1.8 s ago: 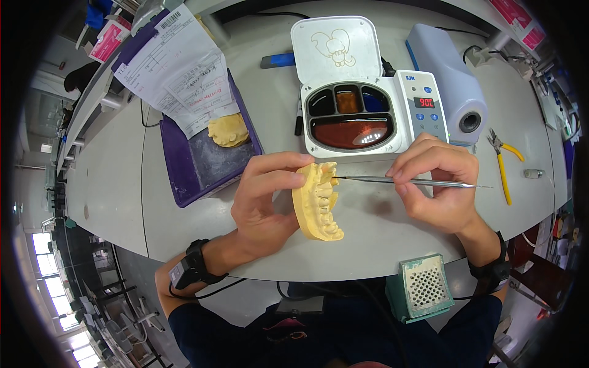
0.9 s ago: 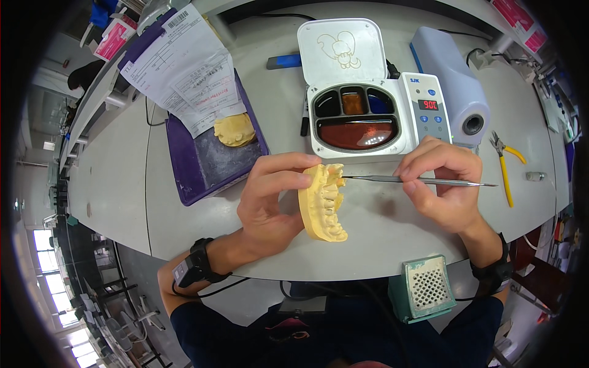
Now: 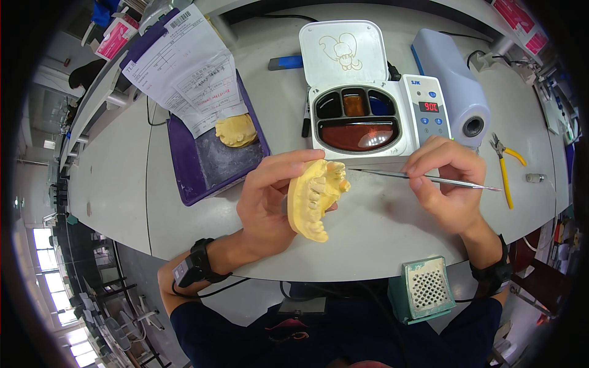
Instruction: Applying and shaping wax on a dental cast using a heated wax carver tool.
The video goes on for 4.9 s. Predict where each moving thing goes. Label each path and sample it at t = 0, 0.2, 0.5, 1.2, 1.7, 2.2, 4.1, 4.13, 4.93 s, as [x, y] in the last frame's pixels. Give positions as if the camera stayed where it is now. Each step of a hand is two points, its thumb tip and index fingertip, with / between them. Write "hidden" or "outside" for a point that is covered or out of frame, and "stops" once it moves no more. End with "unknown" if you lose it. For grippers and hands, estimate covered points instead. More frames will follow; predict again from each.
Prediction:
yellow plaster dental cast: [315, 198] [309, 191] [306, 187] [302, 184] [309, 192] [308, 190] [324, 199] stops
metal wax carver: [425, 178] [430, 172] [438, 167] [453, 160] [504, 170] [499, 162] [424, 180] [424, 181] [416, 187]
left hand: [332, 212]/[301, 166] [331, 210]/[296, 157] [327, 208]/[296, 147] [323, 211]/[292, 150] [329, 210]/[300, 162] [327, 203]/[296, 157] [328, 208]/[311, 173] [326, 207]/[310, 173] [325, 204]/[315, 169]
right hand: [414, 183]/[415, 176] [419, 176]/[420, 167] [422, 170]/[423, 161] [443, 152]/[442, 145] [495, 159]/[498, 153] [489, 151]/[491, 145] [418, 187]/[418, 179] [416, 188]/[417, 180] [409, 194]/[408, 185]

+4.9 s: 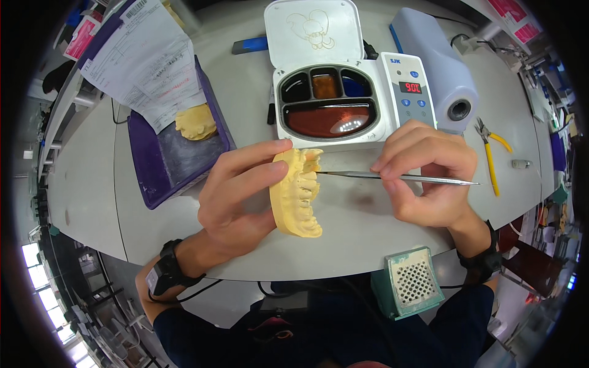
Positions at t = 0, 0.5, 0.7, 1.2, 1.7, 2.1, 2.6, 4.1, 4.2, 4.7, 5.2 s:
yellow plaster dental cast: [295, 192] [293, 191] [292, 191] [293, 190] [294, 191] [294, 190] [292, 189] [292, 191] [291, 190] [287, 191] [276, 191]
metal wax carver: [399, 177] [400, 178] [401, 178] [402, 175] [403, 174] [403, 175] hidden [406, 166] [406, 164] [411, 165] [413, 162]
left hand: [295, 198]/[280, 161] [294, 198]/[276, 160] [294, 198]/[277, 160] [295, 196]/[280, 159] [294, 199]/[280, 160] [295, 199]/[278, 160] [296, 200]/[274, 161] [304, 206]/[275, 164] [303, 206]/[274, 164] [303, 205]/[263, 165] [302, 202]/[259, 156]

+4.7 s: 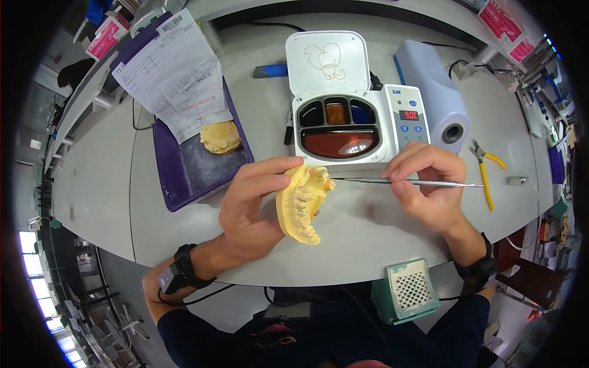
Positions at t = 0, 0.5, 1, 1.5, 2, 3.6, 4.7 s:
yellow plaster dental cast: [302, 201] [294, 200] [292, 198] [293, 198] [292, 194] [308, 217] [326, 222]
metal wax carver: [407, 182] [408, 179] [403, 176] [400, 180] [400, 174] [411, 167] [443, 168]
left hand: [314, 216]/[285, 177] [314, 212]/[284, 169] [309, 207]/[283, 171] [310, 210]/[284, 171] [313, 210]/[281, 163] [318, 223]/[306, 204] [317, 215]/[340, 187]
right hand: [396, 187]/[396, 179] [404, 183]/[408, 173] [402, 182]/[402, 171] [398, 186]/[396, 176] [399, 180]/[399, 169] [353, 221]/[350, 195] [466, 203]/[403, 168]

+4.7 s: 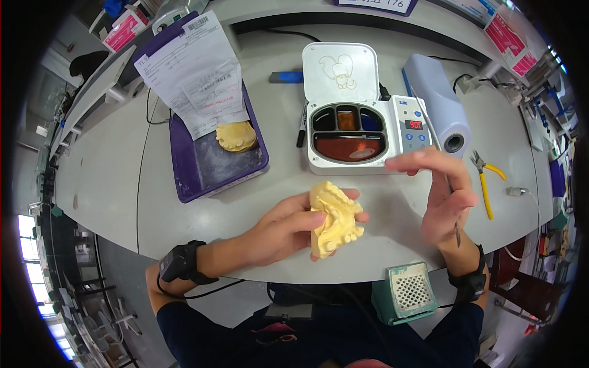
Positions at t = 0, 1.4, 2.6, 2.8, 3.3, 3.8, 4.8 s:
yellow plaster dental cast: [333, 219] [331, 233] [342, 218] [338, 213] [335, 203] [335, 207] [338, 212]
metal wax carver: [444, 170] [428, 132] [409, 141] [429, 156] [419, 160] [408, 203] [404, 207]
left hand: [326, 212]/[348, 188] [329, 256]/[352, 212] [334, 251]/[353, 199] [332, 247]/[342, 197] [331, 234]/[333, 192] [329, 235]/[337, 199] [328, 239]/[340, 208]
right hand: [464, 201]/[407, 170] [438, 130]/[411, 117] [420, 142]/[407, 132] [414, 155]/[409, 142] [405, 163]/[403, 153] [405, 209]/[405, 201] [395, 218]/[395, 211]

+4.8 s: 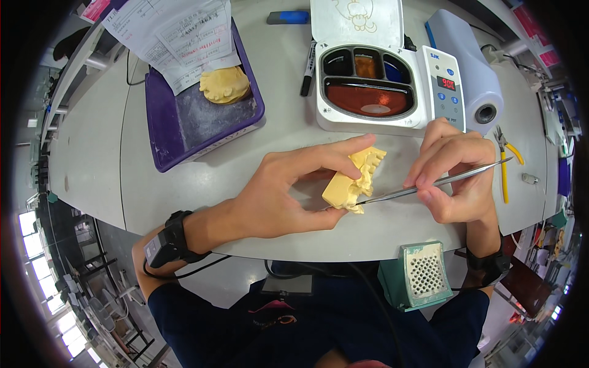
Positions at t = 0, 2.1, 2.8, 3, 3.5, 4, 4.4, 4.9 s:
yellow plaster dental cast: [352, 180] [348, 169] [347, 173] [347, 170] [346, 165] stops
metal wax carver: [434, 183] [440, 173] [463, 132] [457, 132] [444, 169] [442, 172] [442, 171] [473, 136]
left hand: [337, 212]/[356, 177] [348, 204]/[341, 162] [348, 211]/[340, 163] [344, 209]/[341, 159] [343, 204]/[336, 154] unknown
right hand: [421, 194]/[424, 187] [426, 181]/[431, 172] [446, 131]/[450, 126] [438, 127]/[440, 118] [436, 174]/[443, 166] [429, 180]/[434, 171] [429, 179]/[436, 172] [448, 131]/[451, 128]

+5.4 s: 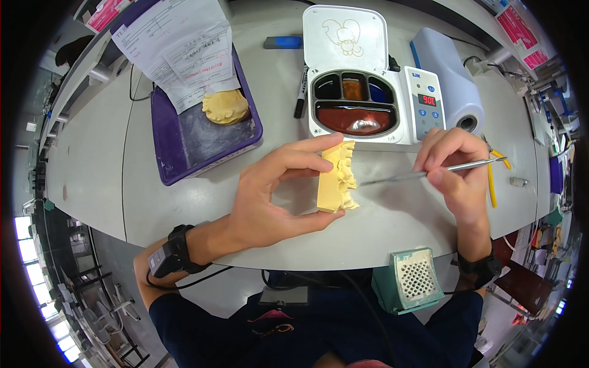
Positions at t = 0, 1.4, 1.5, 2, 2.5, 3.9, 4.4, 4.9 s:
metal wax carver: [434, 170] [422, 183] [422, 182] [424, 183] [424, 181] [420, 184] [412, 188] [413, 187]
left hand: [331, 214]/[329, 165] [333, 213]/[327, 167] [333, 213]/[327, 167] [333, 212]/[327, 168] [333, 213]/[325, 167] [333, 207]/[326, 175] [334, 210]/[328, 185] [334, 211]/[328, 186]
right hand: [428, 168]/[430, 161] [412, 190]/[416, 183] [412, 190]/[416, 183] [413, 192]/[418, 185] [412, 188]/[417, 181] [418, 191]/[420, 178] [403, 198]/[401, 192] [404, 199]/[401, 190]

